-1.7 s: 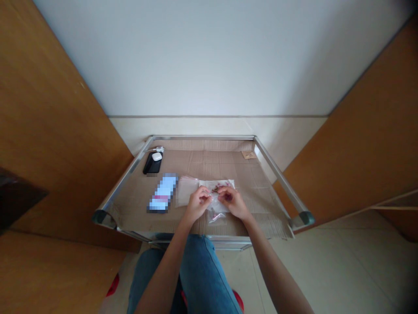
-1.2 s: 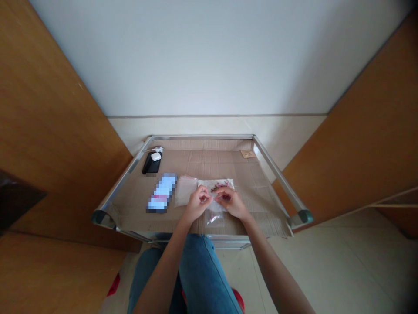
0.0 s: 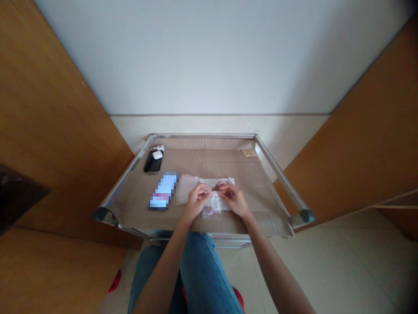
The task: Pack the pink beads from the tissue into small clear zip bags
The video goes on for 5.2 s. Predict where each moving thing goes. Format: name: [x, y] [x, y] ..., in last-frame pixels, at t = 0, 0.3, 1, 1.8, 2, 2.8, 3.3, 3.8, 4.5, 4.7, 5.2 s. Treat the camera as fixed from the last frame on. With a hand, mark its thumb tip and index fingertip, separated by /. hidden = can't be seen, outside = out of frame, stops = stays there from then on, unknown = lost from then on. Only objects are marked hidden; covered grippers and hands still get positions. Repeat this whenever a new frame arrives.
small clear zip bag: [212, 205] [212, 197] [210, 164] [206, 165] stops
left hand: [212, 193]/[209, 190] [207, 189]/[206, 179] [210, 191]/[208, 185] [206, 189]/[206, 188] [192, 183]/[189, 180] [198, 180]/[201, 178] [199, 178]/[202, 177] [208, 178]/[210, 176] [196, 182]/[192, 173] [188, 182]/[181, 178] [195, 181]/[195, 182]
right hand: [220, 193]/[220, 190] [218, 195]/[219, 191] [211, 162]/[212, 157] [229, 181]/[228, 181] [230, 181]/[230, 179] [235, 178]/[234, 178] [235, 176]/[235, 175] [235, 175]/[235, 175] [235, 174]/[236, 174] [235, 175]/[235, 175] [226, 172]/[225, 174]

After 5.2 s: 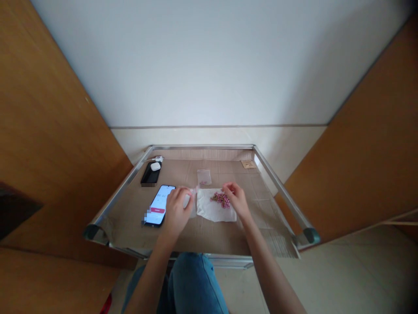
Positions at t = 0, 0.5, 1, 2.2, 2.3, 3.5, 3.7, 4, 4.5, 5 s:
small clear zip bag: [189, 201] [210, 201] stops
left hand: [191, 196]/[192, 197] [214, 205]/[208, 185] [216, 207]/[209, 188] [216, 208]/[210, 193] [216, 207]/[210, 193] [213, 203]/[206, 191] [215, 206]/[208, 191] stops
right hand: [224, 186]/[222, 188] [210, 198]/[211, 195] [213, 199]/[213, 199] [210, 200]/[210, 198] [211, 199]/[210, 197] [214, 197]/[212, 196] [215, 194]/[213, 193] [219, 190]/[218, 189] stops

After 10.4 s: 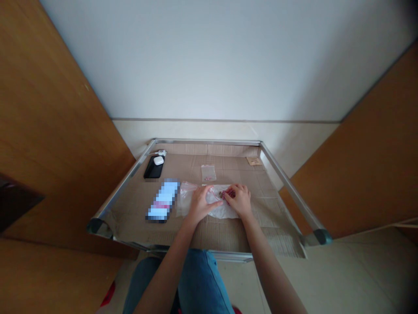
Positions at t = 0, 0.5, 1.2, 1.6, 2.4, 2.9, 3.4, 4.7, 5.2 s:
small clear zip bag: [212, 199] [212, 199] [212, 199] [212, 199] [215, 199] [215, 202] [215, 206] [217, 207] [215, 201]
left hand: [221, 203]/[213, 188] [221, 203]/[213, 188] [221, 203]/[213, 188] [221, 203]/[213, 187] [209, 190]/[209, 193] [211, 191]/[211, 196] [213, 194]/[214, 197] [215, 195]/[216, 197] [207, 188]/[208, 191]
right hand: [226, 193]/[227, 193] [231, 190]/[232, 190] [230, 187]/[230, 189] [219, 195]/[218, 195] [222, 192]/[221, 189] [221, 193]/[220, 187] [219, 195]/[219, 186] [219, 195]/[220, 191] [217, 199]/[219, 185]

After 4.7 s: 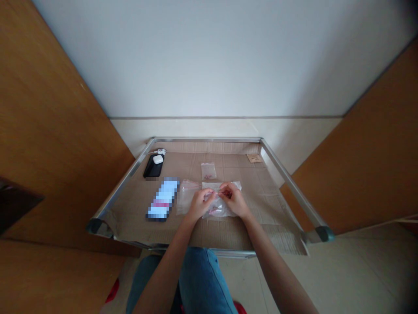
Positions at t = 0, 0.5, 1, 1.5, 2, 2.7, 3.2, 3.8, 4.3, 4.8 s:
small clear zip bag: [217, 205] [215, 199] [215, 178] [208, 168] stops
small clear zip bag: hidden hidden hidden hidden hidden [190, 196] [190, 196] [189, 193] [219, 200] [218, 198]
left hand: [215, 193]/[216, 195] [206, 187]/[208, 190] [206, 185]/[206, 182] [211, 188]/[211, 191] [211, 188]/[211, 192] [217, 198]/[218, 198] [188, 199]/[181, 192] [185, 194]/[186, 191] [222, 199]/[222, 199] [226, 203]/[219, 182]
right hand: [219, 193]/[220, 189] [217, 197]/[219, 183] [223, 177]/[227, 162] [212, 166]/[213, 155] [215, 168]/[215, 158] [235, 182]/[235, 180] [235, 181]/[235, 182] [235, 181]/[235, 181] [225, 190]/[225, 189] [224, 193]/[222, 192]

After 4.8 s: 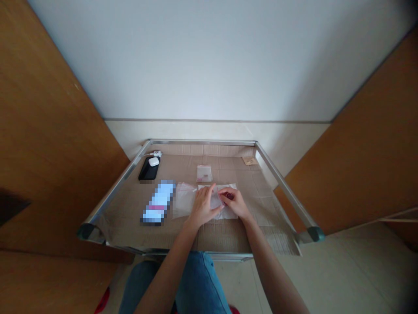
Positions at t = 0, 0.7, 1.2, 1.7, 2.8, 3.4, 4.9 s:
right hand: [220, 196]/[218, 195] [217, 199]/[214, 197] [226, 189]/[223, 188] [230, 191]/[229, 189] [233, 187]/[231, 186] [229, 190]/[229, 190] [225, 190]/[225, 189]

